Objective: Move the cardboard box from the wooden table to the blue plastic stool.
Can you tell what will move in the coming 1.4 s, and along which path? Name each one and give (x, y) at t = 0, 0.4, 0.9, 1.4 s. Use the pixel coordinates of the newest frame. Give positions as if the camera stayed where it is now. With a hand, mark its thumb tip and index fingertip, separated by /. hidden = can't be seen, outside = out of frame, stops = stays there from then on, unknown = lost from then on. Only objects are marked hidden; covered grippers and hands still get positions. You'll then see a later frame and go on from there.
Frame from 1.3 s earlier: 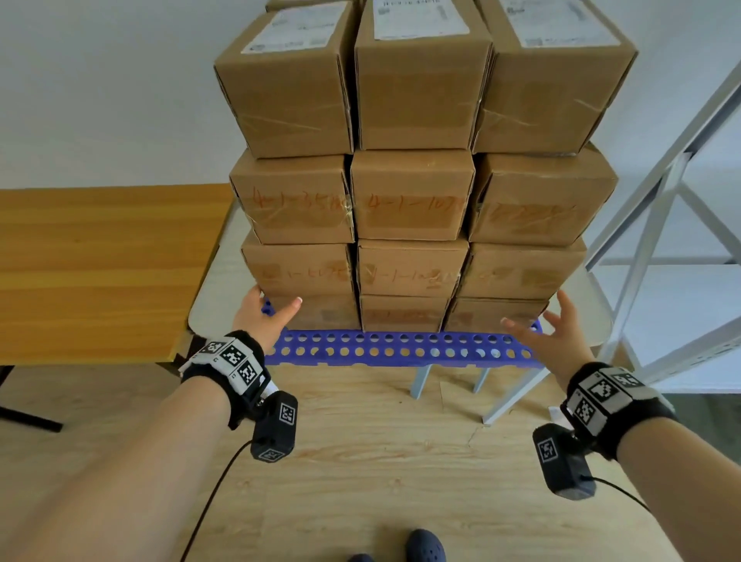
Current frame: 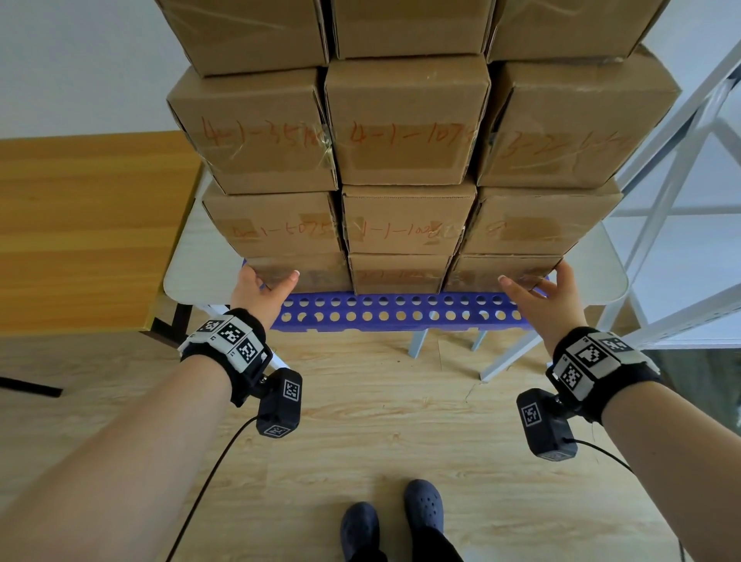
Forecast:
left hand: (296, 270)/(257, 266) (297, 270)/(261, 270) (298, 285)/(258, 270) (353, 284)/(360, 269)
right hand: (499, 277)/(532, 257) (495, 276)/(526, 258) (493, 286)/(539, 272) (458, 282)/(453, 272)

